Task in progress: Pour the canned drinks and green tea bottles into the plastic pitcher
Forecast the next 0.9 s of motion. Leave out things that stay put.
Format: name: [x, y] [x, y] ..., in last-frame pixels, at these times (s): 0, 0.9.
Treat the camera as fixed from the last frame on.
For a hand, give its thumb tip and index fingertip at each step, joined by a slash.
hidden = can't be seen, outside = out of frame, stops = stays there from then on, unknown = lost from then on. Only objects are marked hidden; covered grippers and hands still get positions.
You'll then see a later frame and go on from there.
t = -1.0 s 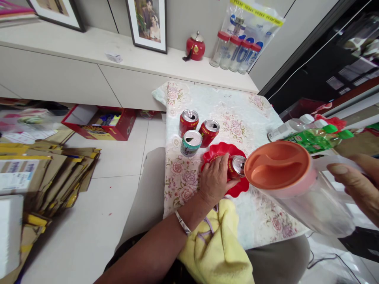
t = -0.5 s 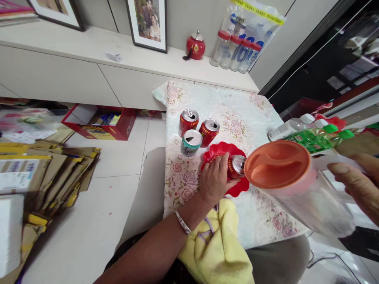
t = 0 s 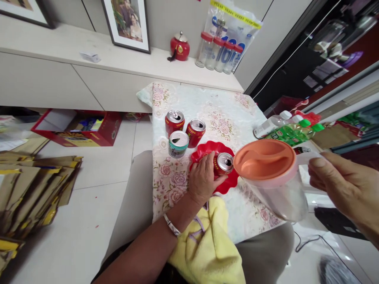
right hand: [306, 163]/[307, 168] [322, 172]/[322, 186]

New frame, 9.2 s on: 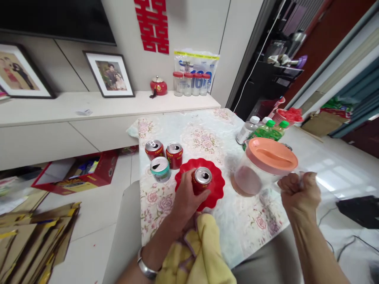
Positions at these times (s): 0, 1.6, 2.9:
red drink can: [201, 181] [203, 181] [222, 229]
yellow towel: [197, 254] [197, 254] [230, 272]
left hand: [207, 189]/[197, 171] [218, 190]/[201, 169] [243, 272]/[220, 202]
right hand: [310, 167]/[294, 173] [252, 231]/[250, 216] [236, 202]/[221, 193]

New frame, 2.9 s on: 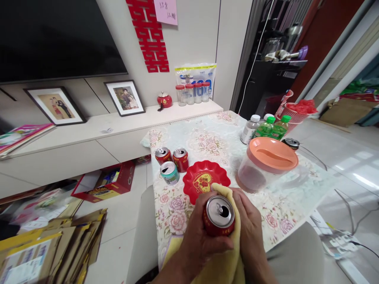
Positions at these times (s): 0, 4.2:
red drink can: [219, 217] [215, 232]
yellow towel: [225, 252] [177, 253]
left hand: [234, 250]/[219, 195] [228, 245]/[198, 203]
right hand: [233, 194]/[220, 188] [223, 220]/[214, 219]

